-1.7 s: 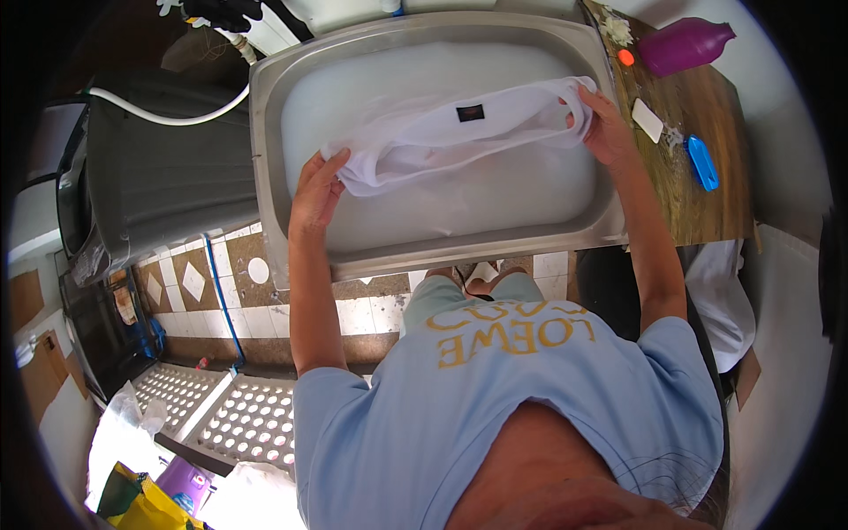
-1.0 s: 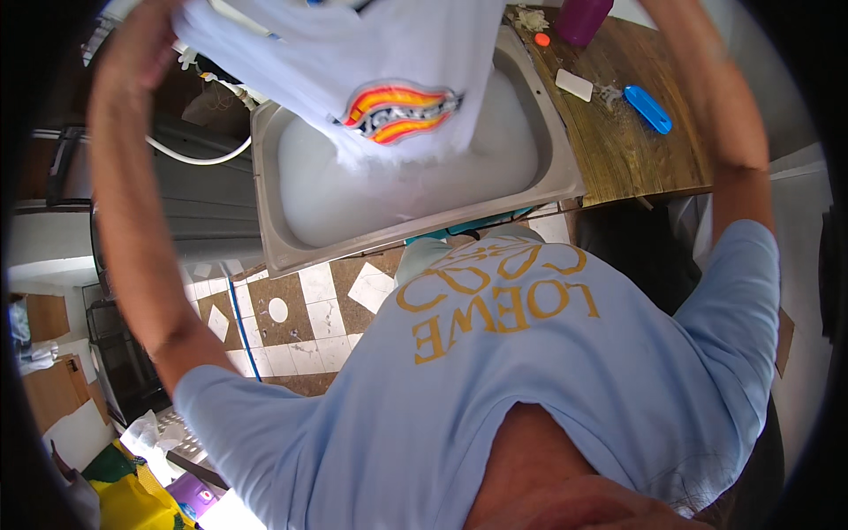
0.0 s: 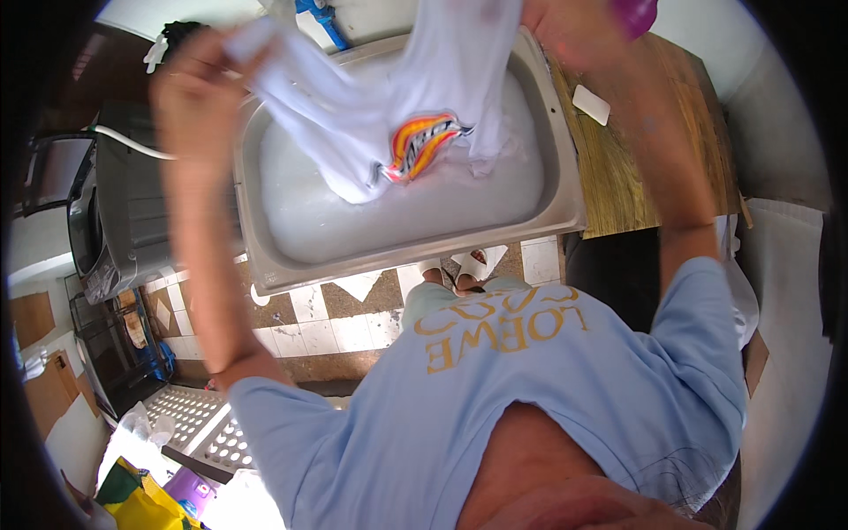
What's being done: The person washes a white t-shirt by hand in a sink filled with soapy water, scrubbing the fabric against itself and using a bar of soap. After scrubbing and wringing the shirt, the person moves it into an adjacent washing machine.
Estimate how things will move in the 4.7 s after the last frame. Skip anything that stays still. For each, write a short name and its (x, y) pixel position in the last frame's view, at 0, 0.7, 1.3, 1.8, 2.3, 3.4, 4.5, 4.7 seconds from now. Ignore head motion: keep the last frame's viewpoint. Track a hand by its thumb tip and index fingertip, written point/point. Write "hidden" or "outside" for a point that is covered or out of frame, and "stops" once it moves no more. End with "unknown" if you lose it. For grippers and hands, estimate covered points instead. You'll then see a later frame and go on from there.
white t-shirt with colorful logo: (398, 119) (408, 159) (423, 166) (407, 131) (424, 116) (417, 116) (419, 102) (405, 113)
left hand: (249, 61)/(231, 40) (411, 105)/(404, 97) (405, 84)/(393, 88) (402, 132)/(381, 108) (419, 158)/(385, 124) (416, 123)/(383, 98) (423, 118)/(411, 119) (385, 114)/(377, 114)
right hand: outside (405, 87)/(401, 88) (416, 82)/(405, 92) (412, 156)/(435, 135) (434, 101)/(440, 96) (463, 68)/(438, 69) (430, 97)/(405, 98) (426, 95)/(401, 103)

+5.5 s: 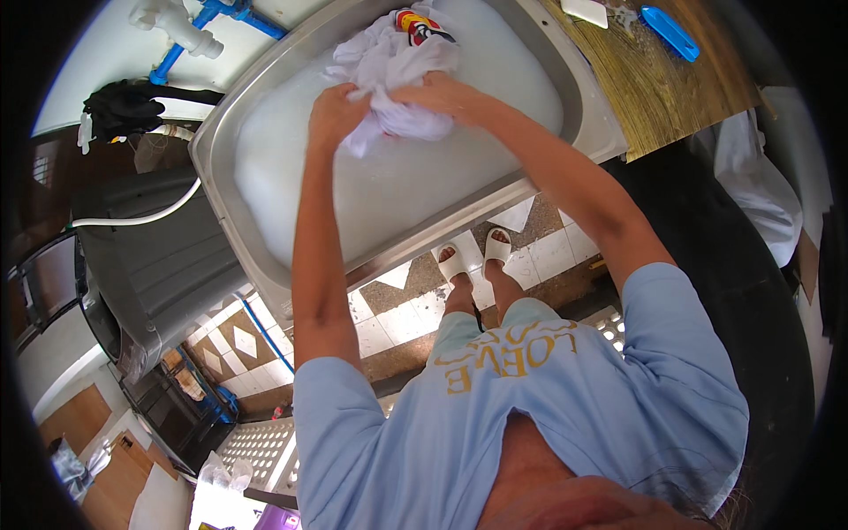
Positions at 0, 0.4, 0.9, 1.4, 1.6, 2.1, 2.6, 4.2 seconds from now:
white t-shirt with colorful logo: (395, 77) (401, 77) (415, 140) (427, 135) (413, 106) (425, 123) (394, 134) (393, 64)
left hand: (373, 93)/(359, 89) (414, 108)/(409, 82) (395, 98)/(388, 102) (392, 110)/(375, 110) (379, 124)/(354, 124) (392, 98)/(353, 82) (434, 44)/(415, 35) (434, 74)/(352, 46)
right hand: (400, 90)/(408, 89) (433, 70)/(441, 57) (431, 53)/(451, 54) (405, 15)/(399, 17) outside (430, 35)/(422, 23) (382, 37)/(369, 48) unknown

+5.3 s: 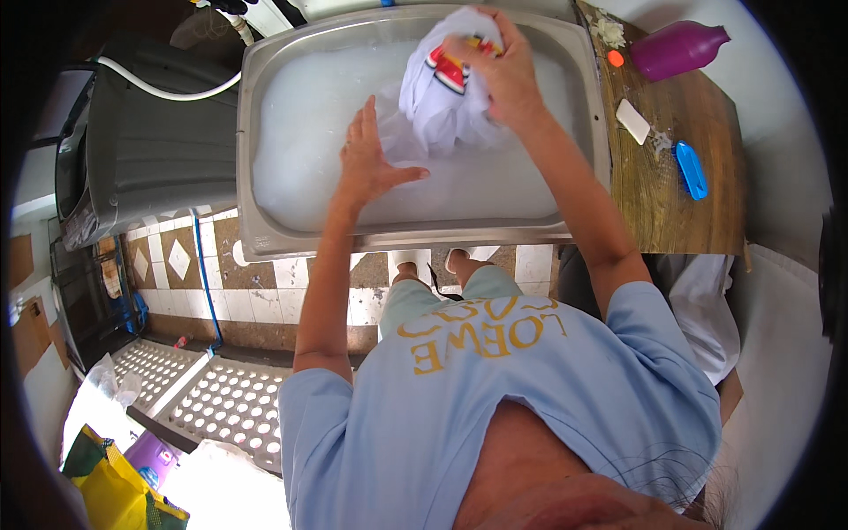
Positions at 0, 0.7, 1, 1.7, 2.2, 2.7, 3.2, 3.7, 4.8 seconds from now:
white t-shirt with colorful logo: (448, 86) (446, 62) (394, 103) (412, 114) (420, 98) (431, 91) (444, 93) (448, 119) (151, 391)
left hand: (421, 172)/(369, 100) (436, 55)/(407, 21) (369, 119)/(332, 77) (389, 97)/(390, 89) (373, 69)/(380, 54) (411, 69)/(402, 49) (520, 126)/(524, 118) (516, 155)/(523, 148) (115, 402)/(118, 390)
right hand: (444, 45)/(456, 18) (498, 85)/(449, 62) (506, 68)/(462, 54) (464, 67)/(447, 74) (482, 44)/(428, 49) (460, 56)/(437, 62) (434, 81)/(414, 76) (410, 121)/(427, 115) (155, 378)/(145, 364)

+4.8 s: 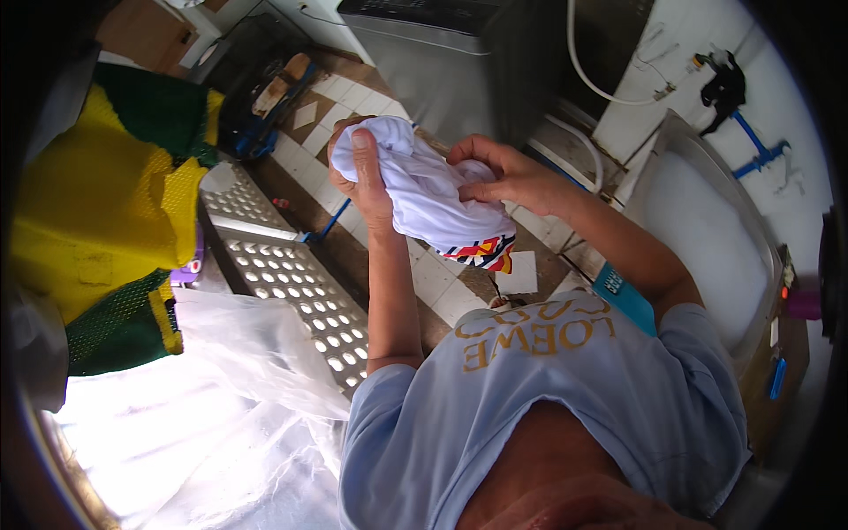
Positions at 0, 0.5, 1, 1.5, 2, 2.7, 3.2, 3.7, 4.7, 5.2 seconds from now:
white t-shirt with colorful logo: (431, 192) (319, 146) (266, 101) (238, 83) (225, 51) (237, 31) (254, 52) (245, 54) (257, 54) (259, 51)
left hand: (354, 133)/(373, 133) (242, 135)/(257, 128) (220, 167)/(226, 164) (242, 133)/(240, 136) (235, 71)/(233, 76) (196, 32)/(199, 33) (222, 49)/(226, 56) (216, 42)/(220, 50) (288, 82)/(279, 88) (243, 68)/(248, 69)
right hand: (462, 191)/(449, 166) (373, 109)/(371, 111) (277, 26)/(275, 24) (224, 48)/(221, 45) (197, 21)/(193, 25) outside (282, 1)/(282, 1) (256, 6)/(259, 8) (228, 28)/(230, 33) outside

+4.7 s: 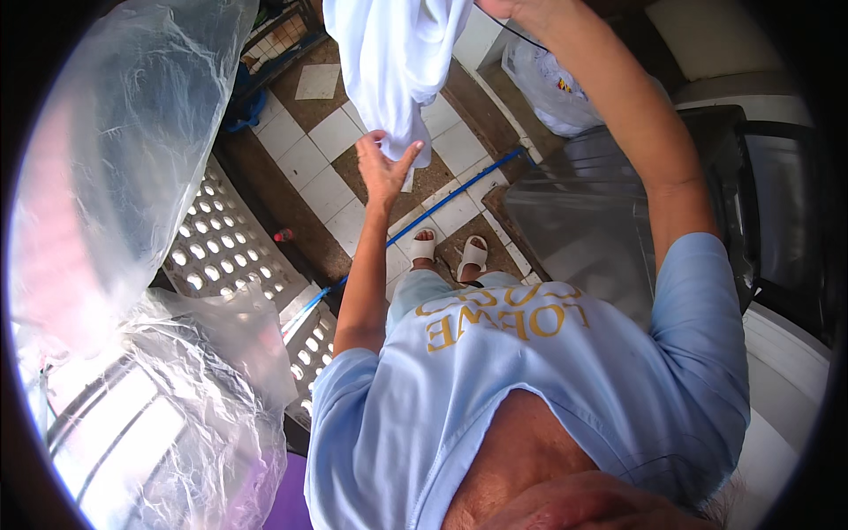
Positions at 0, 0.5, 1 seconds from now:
white t-shirt with colorful logo: (394, 60) (408, 58) (392, 24)
left hand: (415, 141)/(379, 133) (313, 56)/(321, 60) (265, 1)/(274, 2)

